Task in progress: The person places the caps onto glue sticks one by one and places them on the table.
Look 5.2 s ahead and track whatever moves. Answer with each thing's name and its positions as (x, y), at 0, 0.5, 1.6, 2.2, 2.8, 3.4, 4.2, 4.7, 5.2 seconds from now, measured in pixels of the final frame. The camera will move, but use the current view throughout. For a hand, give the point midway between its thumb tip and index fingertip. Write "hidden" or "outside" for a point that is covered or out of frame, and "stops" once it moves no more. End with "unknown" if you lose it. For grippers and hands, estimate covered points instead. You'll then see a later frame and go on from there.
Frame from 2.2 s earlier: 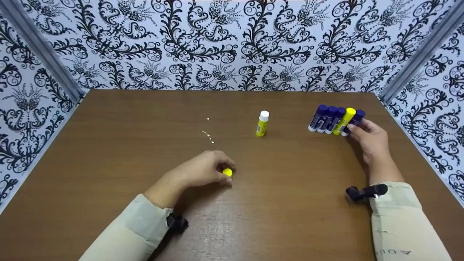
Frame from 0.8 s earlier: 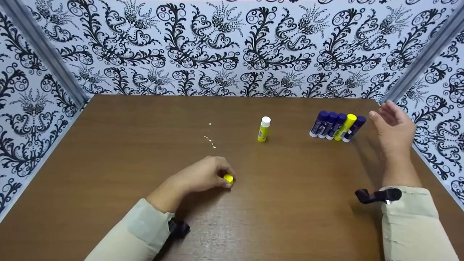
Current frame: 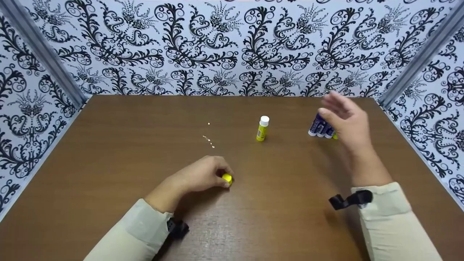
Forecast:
yellow glue stick cap: (227, 178) (229, 177) (229, 177) (230, 177) (229, 177) (230, 176) (231, 174) (232, 171) (232, 166)
left hand: (231, 186) (232, 183) (233, 183) (234, 183) (234, 182) (234, 182) (235, 178) (237, 175) (237, 171)
right hand: (325, 102) (288, 110) (266, 125) (262, 131) (262, 131) (262, 131) (263, 131) (267, 132) (267, 134)

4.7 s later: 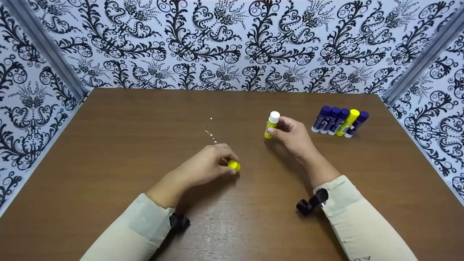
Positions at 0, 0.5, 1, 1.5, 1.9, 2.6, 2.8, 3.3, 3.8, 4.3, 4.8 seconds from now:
yellow glue stick cap: (234, 166) (234, 161) (233, 154) (233, 148) (232, 143) (233, 140) (233, 141) (234, 142) (236, 143) stops
yellow glue stick: (272, 125) (272, 126) (271, 127) (273, 127) (272, 127) (270, 129) (268, 131) (261, 135) (254, 144) (256, 147) (258, 146)
left hand: (239, 170) (239, 166) (238, 159) (237, 152) (237, 148) (236, 146) (236, 146) (236, 149) (237, 149) stops
right hand: (270, 127) (270, 129) (270, 130) (271, 130) (270, 130) (268, 131) (266, 133) (258, 140) (251, 148) stops

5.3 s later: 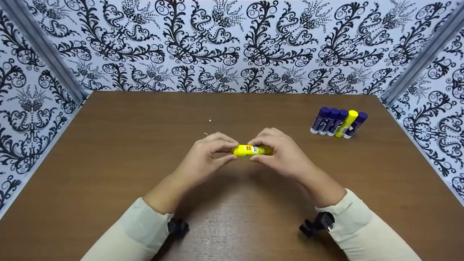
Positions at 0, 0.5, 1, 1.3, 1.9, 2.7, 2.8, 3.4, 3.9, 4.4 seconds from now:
yellow glue stick cap: (239, 150) (239, 150) (243, 154) (247, 155) (277, 137) (350, 107) (357, 105) (390, 105) (378, 114) (371, 119)
yellow glue stick: (257, 150) (257, 151) (260, 155) (265, 156) (291, 141) (346, 124) (352, 121) (379, 117) (368, 124) (363, 129)
left hand: (241, 156) (241, 157) (244, 160) (249, 159) (247, 155) (264, 157) (267, 157) (285, 162) (293, 164) (296, 163)
right hand: (250, 155) (250, 155) (253, 160) (258, 160) (287, 145) (345, 120) (351, 119) (379, 117) (369, 125) (363, 130)

